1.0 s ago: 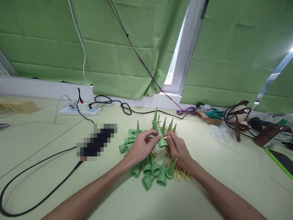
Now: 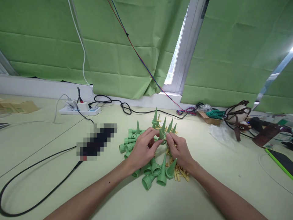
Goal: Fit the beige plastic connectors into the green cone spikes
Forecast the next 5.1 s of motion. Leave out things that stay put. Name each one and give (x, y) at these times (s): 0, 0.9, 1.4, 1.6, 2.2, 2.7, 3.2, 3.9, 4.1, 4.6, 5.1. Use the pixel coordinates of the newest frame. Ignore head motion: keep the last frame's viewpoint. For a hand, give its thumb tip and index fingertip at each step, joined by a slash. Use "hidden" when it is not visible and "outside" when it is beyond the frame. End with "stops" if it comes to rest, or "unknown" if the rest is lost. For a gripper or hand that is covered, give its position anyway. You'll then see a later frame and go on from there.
left hand: (162, 139)/(162, 140) (161, 133)/(157, 146) (164, 137)/(161, 141) (164, 137)/(160, 138) (163, 143)/(162, 136) (159, 145)/(159, 141) (158, 133)/(155, 144) (162, 136)/(161, 141) (163, 138)/(162, 140) (165, 143)/(164, 140) (164, 141)/(161, 134)
right hand: (167, 135)/(172, 146) (168, 136)/(167, 143) (167, 136)/(166, 142) (167, 137)/(166, 142) (168, 135)/(170, 148) (168, 137)/(170, 149) (166, 137)/(168, 148) (165, 138)/(170, 148) (165, 138)/(171, 148) (167, 136)/(170, 150) (169, 134)/(171, 146)

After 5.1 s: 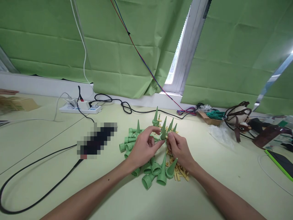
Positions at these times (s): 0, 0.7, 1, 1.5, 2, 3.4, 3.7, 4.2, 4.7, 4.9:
green cone spike: (163, 135) (163, 138) (164, 140) (162, 138) (162, 142) (160, 139) (161, 139) (163, 138) (163, 134) (165, 134)
left hand: (165, 140)/(161, 134) (163, 135)/(160, 145) (165, 140)/(159, 144) (166, 144)/(161, 136) (157, 145)/(163, 142) (164, 137)/(159, 144) (165, 138)/(161, 145) (165, 141)/(163, 140) (165, 139)/(162, 136) (161, 134)/(159, 137)

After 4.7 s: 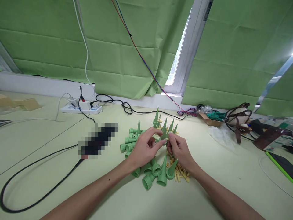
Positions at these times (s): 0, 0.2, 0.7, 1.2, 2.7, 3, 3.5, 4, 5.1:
green cone spike: (164, 135) (166, 134) (164, 139) (164, 140) (164, 143) (164, 140) (161, 140) (162, 138) (164, 136)
left hand: (165, 140)/(163, 137) (162, 134)/(160, 138) (164, 136)/(158, 146) (165, 138)/(161, 143) (157, 147)/(158, 145) (161, 137)/(161, 142) (167, 138)/(157, 143) (166, 144)/(161, 144) (162, 139)/(162, 135)

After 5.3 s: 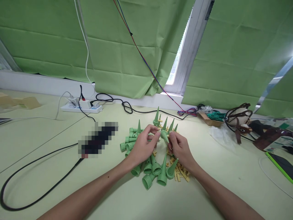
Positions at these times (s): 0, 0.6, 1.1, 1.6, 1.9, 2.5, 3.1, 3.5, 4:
beige plastic connector: hidden hidden hidden hidden hidden (167, 138) (166, 139) (165, 141) (163, 143)
left hand: (161, 133)/(160, 133) (164, 135)/(163, 132) (165, 143)/(166, 136) (164, 139)/(161, 130) (160, 130)/(159, 145) (165, 138)/(164, 139) (165, 140)/(165, 137) (163, 137)/(165, 133) (164, 135)/(164, 140)
right hand: (170, 133)/(171, 144) (169, 134)/(171, 147) (170, 132)/(173, 149) (171, 132)/(171, 145) (168, 135)/(169, 147) (168, 135)/(171, 145) (169, 134)/(172, 148) (162, 142)/(172, 150) (158, 147)/(170, 152)

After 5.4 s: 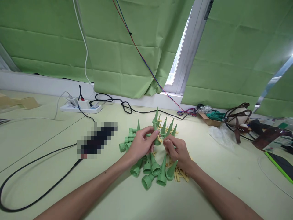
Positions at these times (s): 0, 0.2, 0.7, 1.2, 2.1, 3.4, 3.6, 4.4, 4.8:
green cone spike: (157, 136) (154, 134) (152, 134) (153, 135) (152, 134) (155, 143) stops
left hand: (160, 131)/(158, 138) (158, 129)/(155, 134) (156, 132)/(154, 134) (156, 130)/(153, 136) (154, 129)/(150, 137) (157, 136)/(156, 139) (157, 137)/(157, 139) (156, 140)/(158, 135) (157, 139)/(157, 129)
right hand: (165, 140)/(167, 149) (166, 136)/(165, 140) (158, 150)/(154, 152) (160, 147)/(153, 148) (162, 147)/(152, 148) (165, 148)/(159, 149) (165, 148)/(159, 149) (165, 141)/(159, 142) (167, 136)/(162, 136)

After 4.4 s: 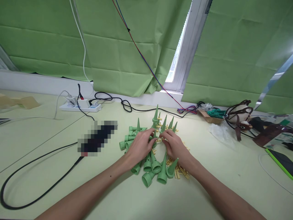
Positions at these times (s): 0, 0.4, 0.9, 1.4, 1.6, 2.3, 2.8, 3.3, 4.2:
green cone spike: (154, 142) (154, 142) hidden hidden hidden (154, 140) (154, 139) (153, 131) (155, 133)
small beige plastic pin: (160, 139) (161, 133) (164, 135) (162, 134) (162, 133) (166, 131) (165, 131) (163, 132) (162, 134)
left hand: (156, 138)/(158, 133) (157, 137)/(157, 127) (161, 137)/(163, 138) (159, 135)/(161, 137) (159, 135)/(160, 132) (157, 138)/(155, 139) (156, 137)/(156, 138) (154, 129)/(152, 135) (161, 133)/(162, 132)
right hand: (165, 139)/(159, 140) (166, 134)/(161, 134) (169, 133)/(163, 133) (165, 135)/(161, 133) (166, 135)/(163, 133) (168, 133)/(165, 132) (168, 133)/(165, 132) (167, 133)/(165, 133) (166, 133)/(163, 135)

